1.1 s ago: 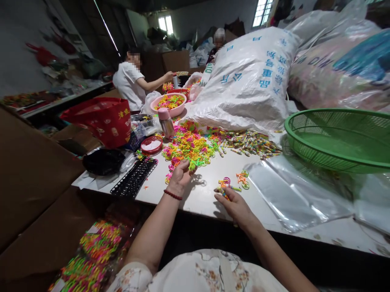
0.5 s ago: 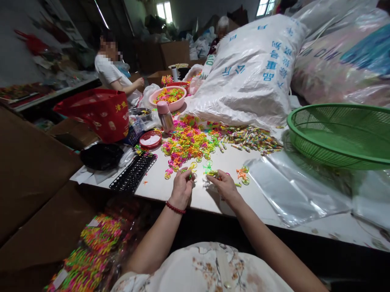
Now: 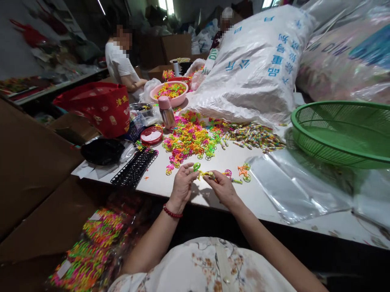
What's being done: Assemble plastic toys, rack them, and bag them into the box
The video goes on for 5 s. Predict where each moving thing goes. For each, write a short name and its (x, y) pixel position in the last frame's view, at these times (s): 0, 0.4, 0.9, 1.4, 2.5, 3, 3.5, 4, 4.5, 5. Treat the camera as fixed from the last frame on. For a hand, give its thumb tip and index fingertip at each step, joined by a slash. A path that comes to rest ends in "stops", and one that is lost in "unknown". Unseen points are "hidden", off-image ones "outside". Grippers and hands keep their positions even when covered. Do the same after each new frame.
yellow toy bicycle with green wheel: (197, 170) (198, 179) (206, 183) (207, 186) (228, 188) stops
pink toy bicycle with lime wheel: (169, 169) (169, 169) (169, 169) (169, 169) (175, 171) (187, 179) (202, 183) (204, 184) (209, 188) (230, 183)
striped toy stick: (208, 174) (210, 179) (211, 183) (210, 187) (238, 185) stops
striped toy stick: hidden hidden hidden hidden (200, 178) (209, 177) (211, 181) (210, 183) hidden hidden
left hand: (200, 172)/(193, 165) (195, 170)/(193, 172) (204, 175)/(202, 174) (205, 176)/(203, 178) (180, 169)/(176, 172) (189, 169)/(188, 174) (201, 172)/(201, 179) (203, 176)/(202, 182) (208, 179)/(206, 188) (188, 171)/(185, 168)
right hand: (204, 176)/(204, 180) (209, 179)/(207, 182) (213, 181)/(209, 187) (210, 189)/(210, 199) (198, 185)/(196, 180) (208, 177)/(209, 172) (208, 184)/(207, 181) (208, 183)/(209, 187) (210, 192)/(208, 197) (255, 176)/(253, 171)

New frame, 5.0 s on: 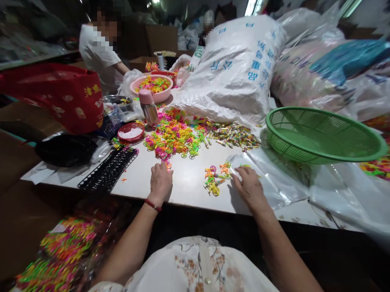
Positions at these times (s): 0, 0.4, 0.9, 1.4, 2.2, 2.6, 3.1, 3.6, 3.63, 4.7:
pink toy bicycle with lime wheel: (214, 179) (229, 174) (247, 168) stops
orange toy bicycle with pink wheels: (168, 166) (172, 171) (174, 175) (173, 168) (188, 182) (189, 183) (197, 187) (252, 162) stops
striped toy stick: hidden hidden (207, 165) (200, 183) (194, 183) (195, 183) (198, 193) hidden hidden hidden
left hand: (170, 171)/(167, 168) (169, 168)/(170, 166) (172, 178)/(171, 174) (174, 170)/(173, 173) (187, 174)/(186, 182) (188, 175)/(187, 184) (195, 180)/(193, 190) (220, 184)/(219, 176) (220, 181)/(219, 175) (193, 157)/(194, 164)
right hand: (234, 173)/(233, 169) (222, 143)/(221, 143) (201, 168)/(204, 163) (200, 183)/(197, 184) (195, 184)/(193, 185) (196, 185)/(193, 184) (198, 194)/(194, 196) (234, 165)/(235, 167) (231, 165)/(233, 167) (224, 145)/(224, 146)

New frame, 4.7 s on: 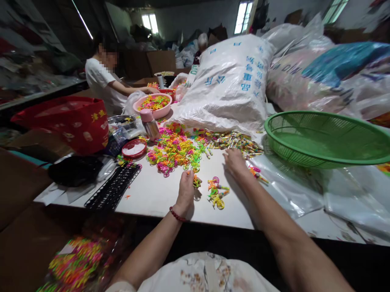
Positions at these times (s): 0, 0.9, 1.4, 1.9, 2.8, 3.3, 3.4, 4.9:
orange toy bicycle with lime wheels: (196, 180) (193, 189) (197, 192) (200, 193) (220, 182) (230, 176) stops
green toy bicycle: hidden hidden hidden hidden (176, 167) (179, 185) (181, 191) (189, 196)
striped toy stick: (225, 152) (200, 190) (202, 191) (203, 197) (226, 186) (238, 180) stops
striped toy stick: hidden hidden hidden hidden hidden (207, 179) (206, 184) (197, 194)
left hand: (193, 171)/(195, 177) (192, 182)/(193, 188) (195, 184)/(195, 189) (198, 184)/(198, 191) (183, 169)/(182, 171) (177, 186)/(177, 180) (179, 187)/(179, 182) (189, 185)/(190, 192)
right hand: (224, 156)/(224, 157) (200, 190)/(202, 190) (201, 192)/(202, 192) (202, 198)/(201, 199) (207, 158)/(206, 154) (205, 178)/(207, 183) (203, 181)/(205, 186) (198, 194)/(199, 195)

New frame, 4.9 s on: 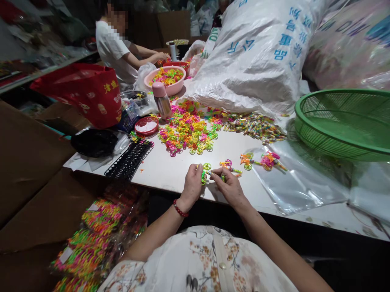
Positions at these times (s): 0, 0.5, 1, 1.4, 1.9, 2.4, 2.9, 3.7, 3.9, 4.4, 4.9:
green toy bicycle: (205, 174) (206, 176) (221, 175) (253, 168) stops
yellow toy bicycle with green wheels: hidden hidden hidden hidden (189, 151) (201, 163) (208, 162) (206, 168) (208, 169) (209, 170) (223, 173)
striped toy stick: (211, 174) (213, 176) (230, 173) (245, 172) (265, 171) (265, 171) (265, 171) hidden hidden hidden hidden
striped toy stick: hidden hidden hidden hidden hidden (215, 167) (221, 166) (215, 167) (215, 167) (214, 170) (230, 175)
left hand: (203, 164)/(203, 171) (206, 164)/(204, 173) (209, 160)/(210, 166) (199, 153)/(201, 148) (190, 151)/(188, 150) (205, 168)/(202, 162) (193, 154)/(189, 147) (204, 159)/(203, 160) (205, 161)/(205, 160) (204, 163)/(205, 161) (211, 164)/(213, 163)
right hand: (212, 174)/(211, 174) (212, 176)/(211, 175) (232, 176)/(229, 173) (243, 171)/(240, 165) (217, 176)/(213, 172) (209, 166)/(212, 171) (216, 165)/(215, 168) (216, 167)/(216, 166) (217, 168)/(215, 168) (216, 172)/(211, 168) (231, 175)/(226, 174)

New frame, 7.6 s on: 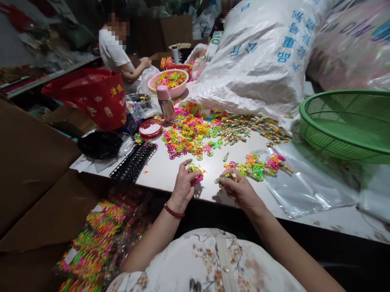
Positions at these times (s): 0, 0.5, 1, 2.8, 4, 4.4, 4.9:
orange toy bicycle with pink and yellow wheels: (196, 174) (203, 173) (211, 177) (248, 158) stops
yellow toy bicycle with red wheel: hidden hidden hidden (182, 140) (208, 169) (207, 170) (210, 177)
bunch of striped toy sticks: (227, 178) (227, 181) (226, 180) (232, 191) (225, 169) (228, 170) (220, 180)
left hand: (201, 171)/(193, 164) (203, 169)/(200, 170) (210, 170)/(209, 179) (190, 139)/(188, 140) (212, 172)/(207, 169) (212, 175)/(205, 167) (211, 174)/(211, 172)
right hand: (219, 178)/(223, 179) (219, 179)/(220, 181) (217, 178)/(218, 181) (228, 176)/(229, 181) (223, 171)/(219, 165) (228, 172)/(223, 167) (219, 182)/(213, 180)

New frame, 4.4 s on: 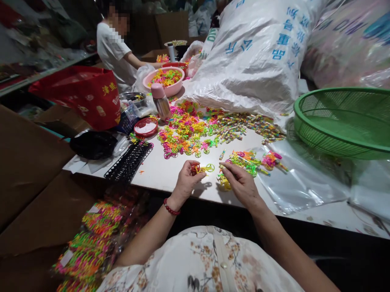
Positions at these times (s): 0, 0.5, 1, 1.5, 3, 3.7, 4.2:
yellow toy bicycle with red wheel: (202, 169) (206, 175) (204, 178) (206, 179) (229, 168) stops
bunch of striped toy sticks: (222, 168) (215, 179) (212, 179) (218, 196) hidden hidden hidden
left hand: (207, 173)/(200, 166) (206, 172)/(206, 171) (202, 167)/(201, 172) (203, 168)/(202, 172) (201, 160)/(202, 163) (181, 156)/(187, 153) (188, 148)/(181, 152)
right hand: (222, 170)/(218, 165) (213, 180)/(208, 178) (210, 179)/(210, 180) (213, 179)/(213, 183) (236, 169)/(235, 167) (205, 180)/(197, 175) (198, 181)/(195, 179)

